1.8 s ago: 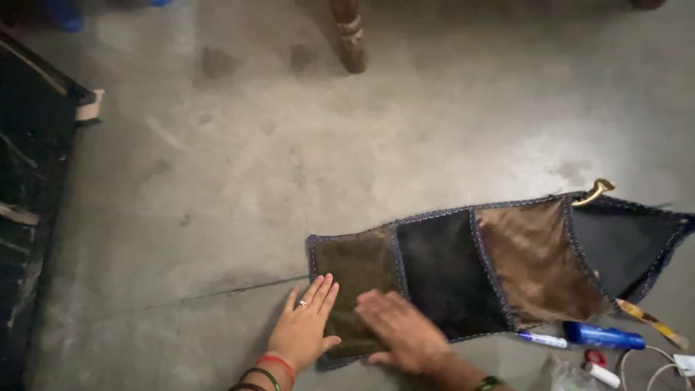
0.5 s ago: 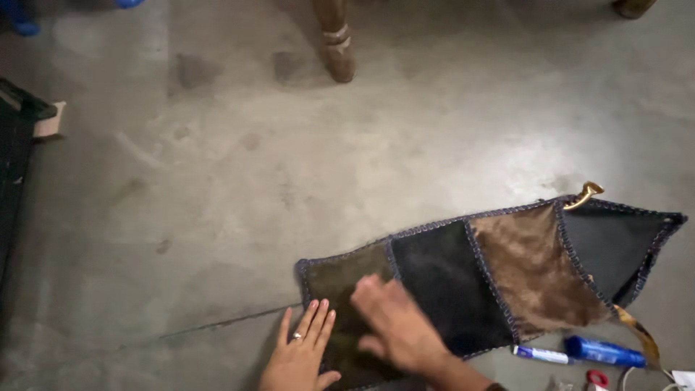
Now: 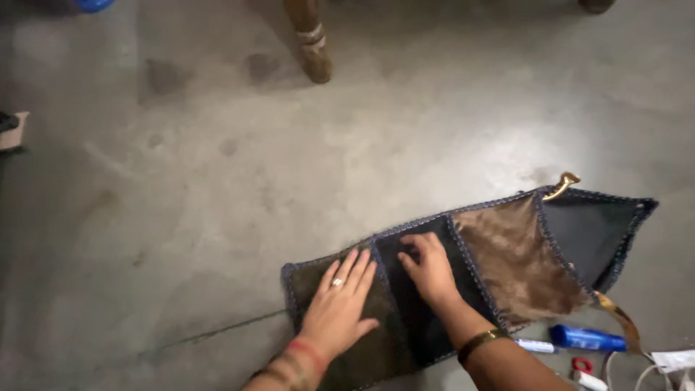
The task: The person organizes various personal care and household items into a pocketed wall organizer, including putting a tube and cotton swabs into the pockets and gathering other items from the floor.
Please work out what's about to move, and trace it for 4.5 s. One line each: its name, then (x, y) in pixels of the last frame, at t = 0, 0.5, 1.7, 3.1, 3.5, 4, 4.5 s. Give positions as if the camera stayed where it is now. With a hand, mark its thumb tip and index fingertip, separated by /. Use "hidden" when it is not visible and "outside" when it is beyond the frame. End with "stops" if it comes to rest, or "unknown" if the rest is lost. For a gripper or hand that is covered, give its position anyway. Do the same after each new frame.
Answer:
pocketed fabric wall organizer: (456, 280) (456, 280) (456, 280) (456, 280) (462, 284) (482, 300) (479, 309)
small blue and white tube: (533, 345) (533, 345) (533, 345) (533, 345) (533, 345) (556, 345) (604, 360)
left hand: (374, 326)/(369, 265) (371, 329)/(369, 257) (368, 330)/(370, 257) (378, 323)/(392, 303) (391, 332)/(393, 319) (416, 351)/(413, 340) (442, 379)/(433, 358)
right hand: (401, 255)/(404, 242) (399, 250)/(402, 243) (450, 347)/(462, 300) (515, 378)/(521, 369) (581, 354)/(580, 324) (544, 341)/(531, 328) (582, 333)/(559, 325)

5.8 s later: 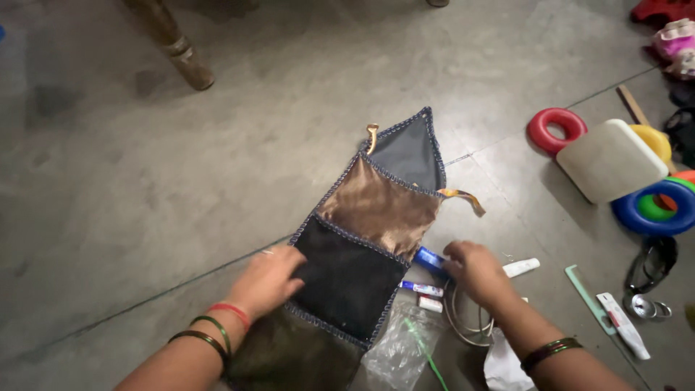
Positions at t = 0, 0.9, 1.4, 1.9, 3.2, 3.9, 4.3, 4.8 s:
pocketed fabric wall organizer: (353, 252) (352, 247) (353, 248) (358, 236) (364, 237) (360, 240) (360, 241) (359, 236)
blue bottle: (433, 261) (355, 321) hidden hidden hidden hidden hidden hidden
green toothbrush: (427, 356) (427, 356) (427, 356) (427, 356) (427, 356) (427, 356) (427, 356) (445, 381)
left hand: (300, 285)/(300, 264) (330, 333)/(332, 323) (322, 302)/(320, 290) (291, 300)/(283, 274) (336, 321)/(336, 309) (335, 319)/(330, 309) (333, 319)/(330, 311) (350, 326)/(354, 303)
right hand: (447, 266)/(447, 253) (356, 310)/(356, 302) (399, 260)/(399, 243) (413, 251)/(415, 221) (364, 320)/(359, 319) (426, 291)/(432, 281) (361, 314)/(349, 306) (436, 377)/(447, 364)

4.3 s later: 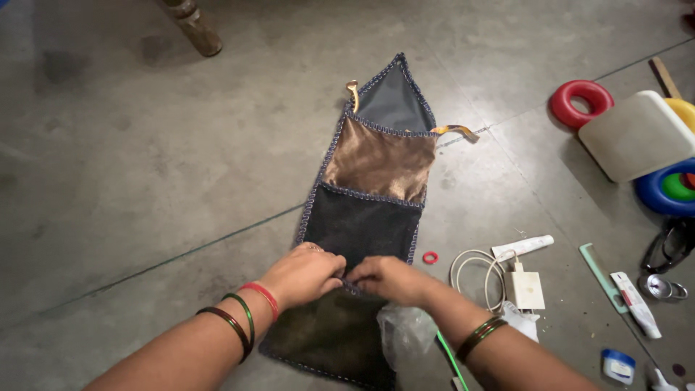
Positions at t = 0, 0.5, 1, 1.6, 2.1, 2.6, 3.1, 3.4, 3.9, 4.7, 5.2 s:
green toothbrush: (451, 359) (449, 350) (486, 301) (359, 280) (356, 277) stops
clear plastic bag: (408, 339) (408, 339) (408, 339) (408, 339) (408, 339) (408, 339) (432, 333) (445, 297) (501, 285) (486, 295) (493, 288)
white tube: (522, 248) (522, 248) (522, 248) (522, 248) (522, 248) (522, 248) (522, 248) (522, 248) (522, 248) (524, 256) (546, 238)
left hand: (338, 284)/(335, 276) (355, 291)/(360, 270) (351, 300)/(353, 279) (334, 288)/(335, 277) (338, 282)/(340, 272) (327, 276)/(328, 268) (353, 272)/(355, 253) (393, 260)/(379, 245) (442, 288)/(432, 261) (443, 315)/(439, 300) (463, 263)/(451, 255)
right hand: (366, 281)/(355, 273) (439, 346)/(450, 335) (510, 291)/(506, 275) (360, 267)/(360, 256) (347, 262)/(349, 256) (402, 253)/(395, 248) (429, 310)/(410, 290) (440, 271)/(431, 259) (532, 230)/(528, 222) (520, 232)/(516, 229) (535, 240)/(537, 234)

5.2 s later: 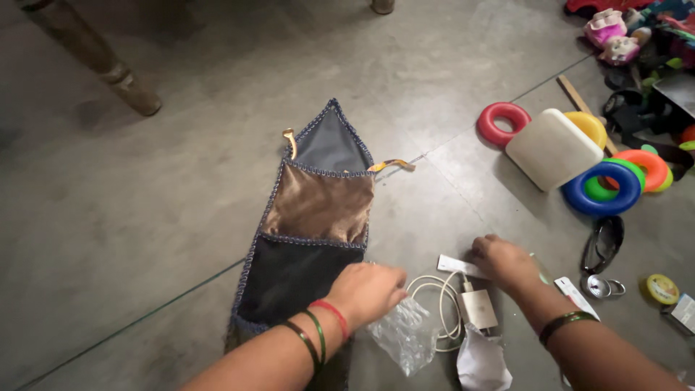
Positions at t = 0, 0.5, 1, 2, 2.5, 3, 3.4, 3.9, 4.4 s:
clear plastic bag: (403, 335) (408, 328) (404, 330) (396, 314) (392, 293) (380, 295) (379, 281) (441, 252) (614, 226)
left hand: (405, 295)/(395, 289) (404, 295)/(396, 289) (393, 298)/(385, 294) (405, 370)/(400, 366) (379, 292)/(367, 277) (367, 277)/(363, 275) (366, 259)/(366, 255) (439, 274)/(438, 251) (530, 254)/(537, 247)
right hand: (477, 258)/(478, 251) (478, 263)/(473, 253) (474, 262)/(468, 252) (485, 257)/(477, 255) (419, 279)/(408, 276) (387, 301)/(369, 283) (391, 290)/(384, 260) (430, 231)/(446, 228) (556, 274)/(531, 250)

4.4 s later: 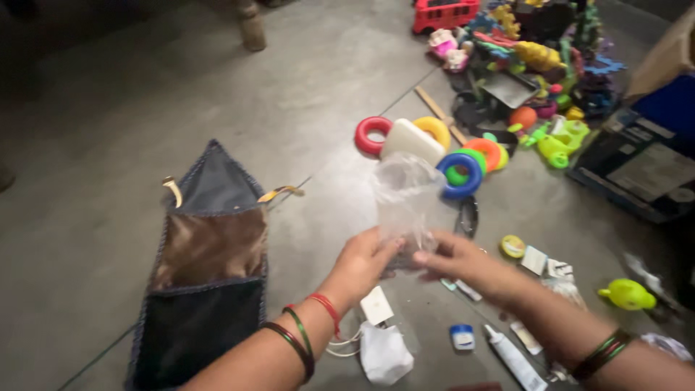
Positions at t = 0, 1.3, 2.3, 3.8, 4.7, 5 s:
clear plastic bag: (406, 212) (437, 260) (403, 233) (388, 262) (365, 257) (378, 264)
left hand: (399, 244)/(406, 237) (413, 281)/(417, 267) (379, 245)/(391, 253) (373, 265)/(382, 258) (351, 261)/(352, 255) (375, 266)/(375, 258)
right hand: (419, 256)/(406, 240) (432, 274)/(421, 271) (433, 255)/(422, 243) (418, 264)/(411, 260) (416, 269)/(425, 254) (389, 284)/(391, 260)

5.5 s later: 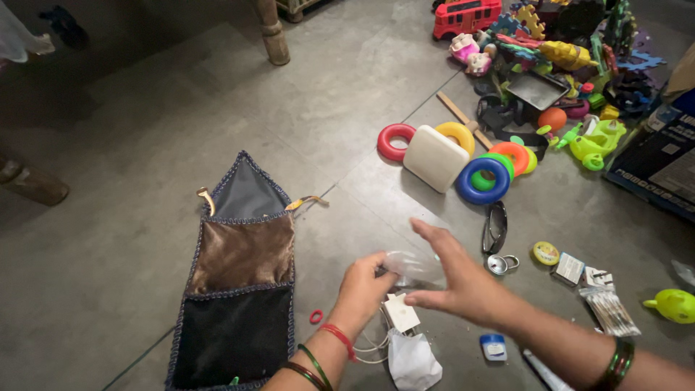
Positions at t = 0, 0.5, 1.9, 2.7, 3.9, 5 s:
pocketed fabric wall organizer: (239, 301) (239, 301) (239, 301) (239, 301) (237, 301) (222, 324)
clear plastic bag: (410, 267) (415, 284) (416, 272) (375, 272) hidden hidden
left hand: (397, 273)/(401, 267) (393, 276)/(406, 273) (397, 271)/(406, 263) (354, 274)/(361, 282) (268, 297)/(266, 293) (233, 310)/(233, 284)
right hand: (410, 300)/(414, 227) (421, 296)/(402, 274) (440, 264)/(428, 268) (394, 278)/(384, 265) (288, 277)/(285, 281) (238, 361)/(235, 365)

